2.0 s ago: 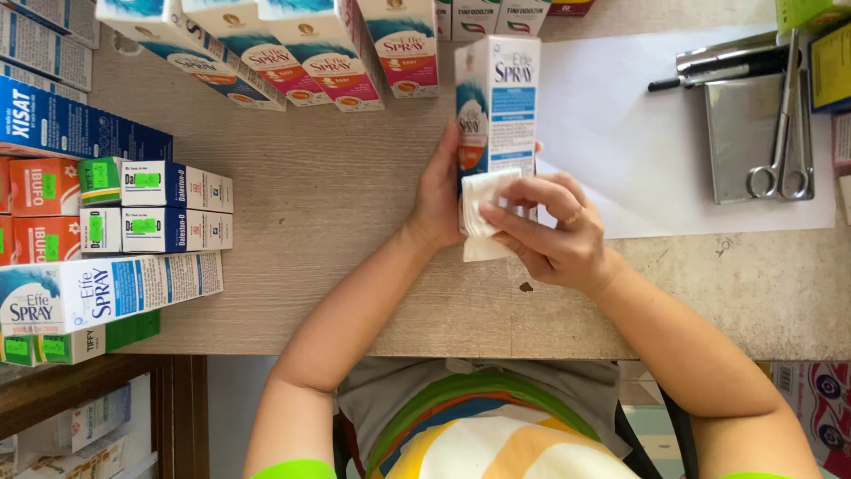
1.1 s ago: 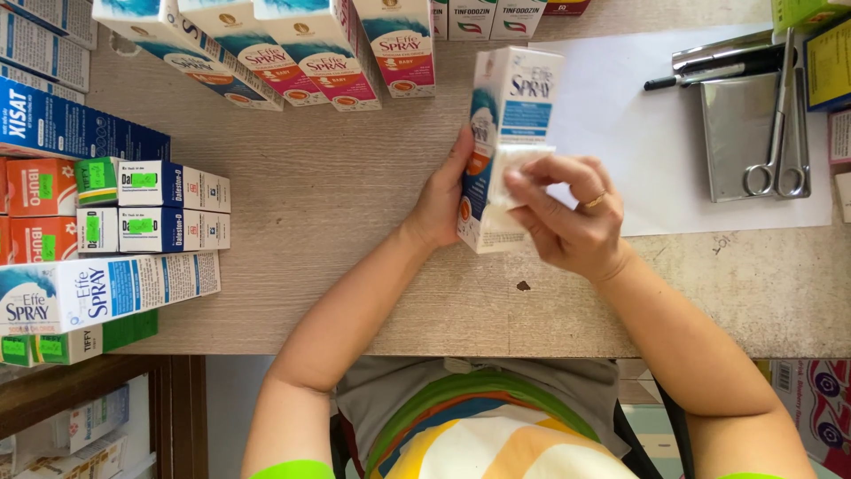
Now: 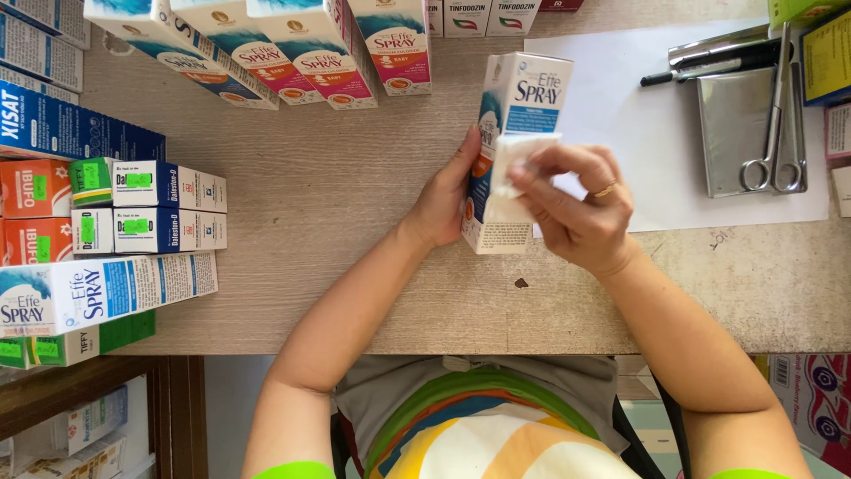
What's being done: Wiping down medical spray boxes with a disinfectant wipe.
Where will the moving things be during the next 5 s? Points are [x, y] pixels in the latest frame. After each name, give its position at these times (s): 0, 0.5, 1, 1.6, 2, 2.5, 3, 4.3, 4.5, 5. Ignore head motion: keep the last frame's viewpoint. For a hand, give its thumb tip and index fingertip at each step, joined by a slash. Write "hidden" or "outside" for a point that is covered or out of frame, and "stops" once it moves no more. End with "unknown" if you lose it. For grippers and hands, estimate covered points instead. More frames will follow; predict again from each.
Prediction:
white and blue Effe Spray box: [516, 152] [507, 148] [534, 172] [508, 147] [515, 157] [507, 153] [522, 170] [505, 149] [534, 175] [508, 155]
folded white disinfectant wipe: [516, 176] [507, 193] [567, 133] [482, 216] [519, 175] [500, 210] [548, 150] [499, 206] [563, 149] [496, 203]
left hand: [468, 132]/[513, 150] [460, 123]/[518, 137] [497, 152]/[534, 162] [459, 126]/[523, 153] [470, 132]/[524, 150] [462, 133]/[521, 149] [486, 147]/[526, 160] [453, 130]/[524, 149] [492, 157]/[537, 161] [464, 135]/[523, 147]
right hand: [516, 193]/[512, 173] [500, 206]/[499, 189] [564, 140]/[581, 107] [494, 226]/[480, 207] [521, 185]/[520, 161] [499, 220]/[495, 204] [535, 177]/[547, 146] [503, 218]/[500, 200] [559, 162]/[568, 137] [497, 221]/[493, 197]

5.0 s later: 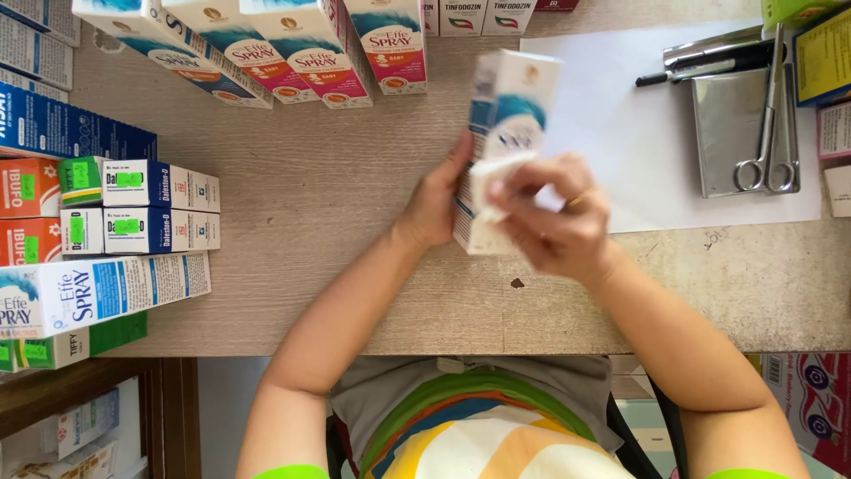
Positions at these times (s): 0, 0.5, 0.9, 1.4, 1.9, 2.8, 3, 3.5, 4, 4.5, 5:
white and blue Effe Spray box: [507, 152] [500, 138] [525, 156] [516, 145] [526, 164] [495, 146] [492, 145] [507, 155] [526, 178] [491, 138] [521, 174]
folded white disinfectant wipe: [495, 200] [482, 211] [526, 174] [495, 202] [530, 159] [510, 178] [490, 213] [503, 195] [562, 138] [472, 222] [556, 147]
left hand: [463, 131]/[521, 145] [447, 119]/[517, 130] [484, 153]/[517, 128] [471, 135]/[495, 104] [483, 150]/[511, 118] [453, 130]/[507, 140] [446, 128]/[510, 140] [464, 138]/[523, 157] [493, 158]/[531, 152] [446, 118]/[500, 129] [490, 153]/[528, 157]
right hand: [495, 218]/[492, 194] [481, 238]/[476, 213] [520, 186]/[526, 166] [508, 214]/[492, 195] [530, 175]/[529, 156] [503, 200]/[511, 170] [488, 239]/[483, 213] [507, 209]/[501, 193] [545, 164]/[575, 121] [484, 233]/[464, 222] [553, 154]/[564, 134]

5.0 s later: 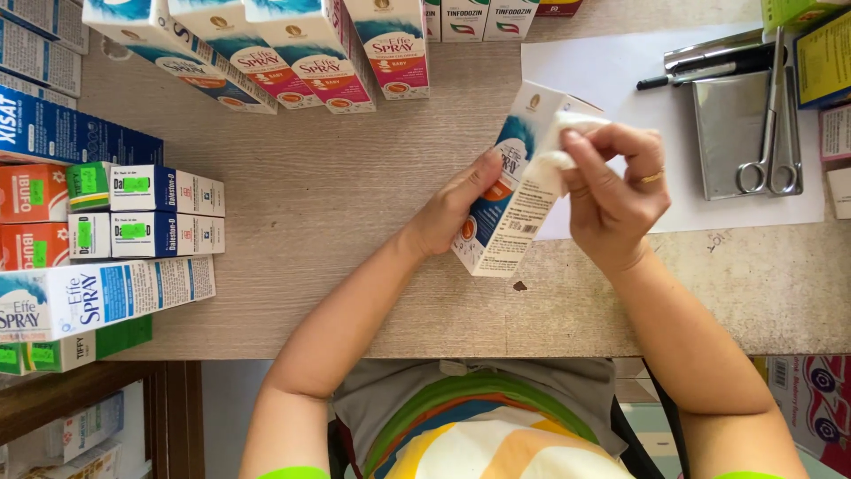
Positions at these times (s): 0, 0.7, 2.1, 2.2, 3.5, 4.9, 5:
white and blue Effe Spray box: [524, 177] [508, 157] [504, 146] [513, 151] [530, 175] stops
folded white disinfectant wipe: [558, 150] [494, 215] [486, 219] [504, 201] [567, 142] [577, 141] [547, 165]
left hand: [493, 156]/[530, 160] [466, 140]/[525, 156] [458, 135]/[510, 144] [469, 141]/[522, 156] [494, 156]/[539, 175] [503, 170]/[527, 136] [494, 165]/[526, 163]
right hand: [555, 157]/[566, 137] [500, 217]/[489, 208] [499, 227]/[489, 214] [503, 213]/[501, 199] [562, 160]/[569, 141] [571, 157]/[582, 128] [557, 176]/[561, 155]

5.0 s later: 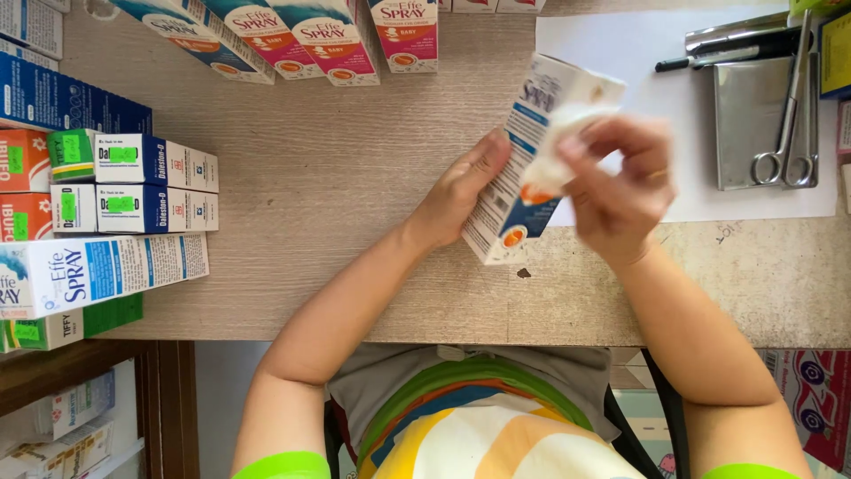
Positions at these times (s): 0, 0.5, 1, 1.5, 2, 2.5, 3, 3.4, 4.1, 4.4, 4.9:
white and blue Effe Spray box: [540, 158] [516, 139] [515, 144] [507, 120] [540, 170] [506, 129] [527, 154] [532, 167] [508, 121] [522, 131] [510, 121]
folded white disinfectant wipe: [558, 146] [527, 168] [543, 156] [492, 203] [604, 119] [488, 206] [552, 147] [597, 126] [502, 199] [523, 185] [497, 202]
left hand: [501, 147]/[533, 146] [459, 109]/[514, 100] [466, 116]/[528, 136] [450, 105]/[518, 121] [513, 162]/[538, 148] [465, 117]/[513, 129] [492, 142]/[526, 138] [511, 169]/[525, 126] [452, 112]/[507, 117] [470, 130]/[525, 139] [459, 119]/[511, 124]
right hand: [568, 159]/[574, 135] [538, 186]/[520, 176] [544, 173]/[552, 148] [495, 223]/[482, 207] [608, 122]/[628, 96] [496, 224]/[481, 207] [539, 171]/[541, 155] [594, 134]/[610, 109] [506, 218]/[497, 200] [516, 201]/[515, 184] [504, 220]/[489, 202]

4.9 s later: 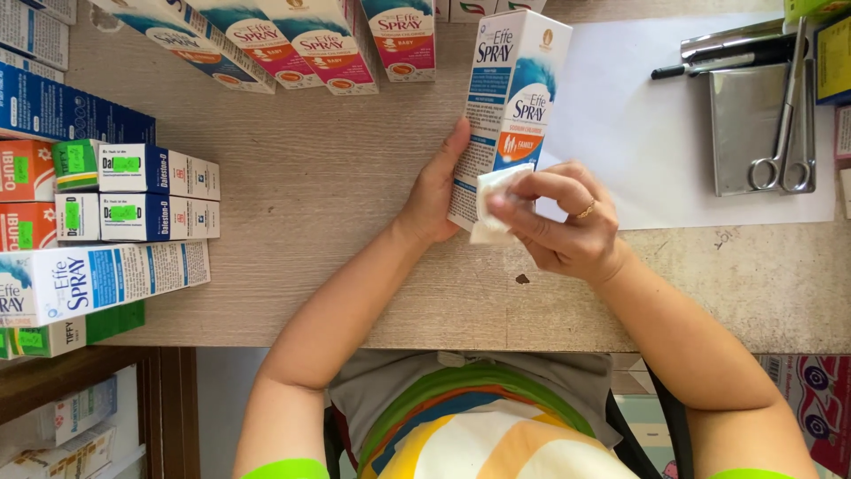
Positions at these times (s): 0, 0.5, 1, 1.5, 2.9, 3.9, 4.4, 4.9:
white and blue Effe Spray box: [511, 124] [544, 164] [510, 129] [532, 152] [517, 151] [534, 169] [519, 154] [504, 131]
folded white disinfectant wipe: [497, 204] [609, 119] [483, 214] [564, 143] [548, 144] [594, 125] [527, 168] [496, 200]
left hand: [460, 121]/[512, 126] [521, 172]/[536, 131] [468, 124]/[512, 128] [493, 143]/[530, 146] [474, 127]/[530, 139] [503, 148]/[543, 168] [477, 128]/[532, 146] [455, 113]/[518, 128]
right hand: [505, 222]/[489, 204] [607, 127]/[625, 102] [503, 229]/[480, 217] [557, 157]/[562, 143] [550, 156]/[550, 135] [596, 125]/[619, 99] [520, 192]/[524, 166] [503, 220]/[486, 202]

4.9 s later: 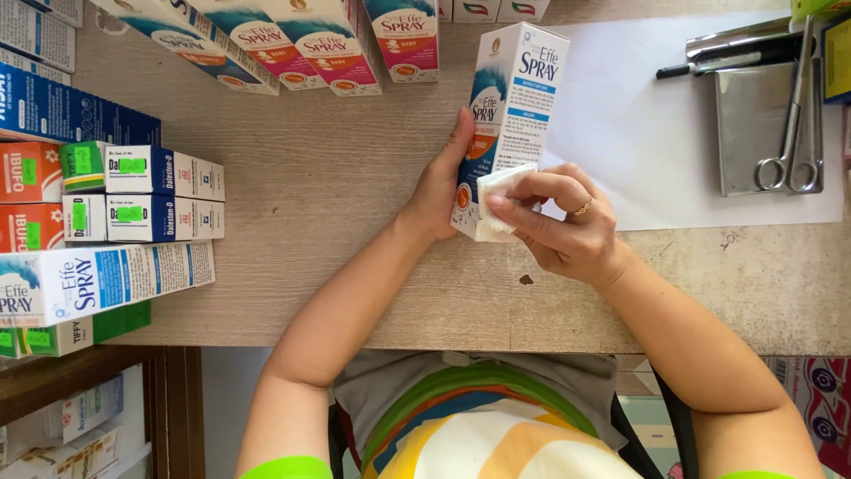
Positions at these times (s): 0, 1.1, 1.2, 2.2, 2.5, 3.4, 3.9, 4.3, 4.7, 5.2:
white and blue Effe Spray box: [509, 130] [526, 141] [510, 135] [502, 125] [513, 131] [523, 141] [523, 140] [534, 165] [540, 166] [513, 133]
folded white disinfectant wipe: [501, 201] [553, 157] [519, 190] [498, 198] [527, 167] [526, 175] [514, 194] [590, 130] [575, 142] [499, 205]
left hand: [459, 112]/[524, 127] [477, 124]/[530, 130] [456, 115]/[535, 135] [446, 109]/[516, 120] [461, 115]/[517, 126] [474, 123]/[529, 136] [478, 123]/[534, 144] [499, 143]/[542, 154] [503, 146]/[539, 158] [459, 115]/[520, 130]
right hand: [508, 221]/[492, 202] [551, 172]/[553, 149] [525, 198]/[519, 181] [505, 217]/[497, 197] [530, 180]/[528, 159] [522, 191]/[533, 180] [516, 207]/[523, 198] [589, 134]/[622, 94] [570, 150]/[587, 118] [513, 223]/[492, 203]

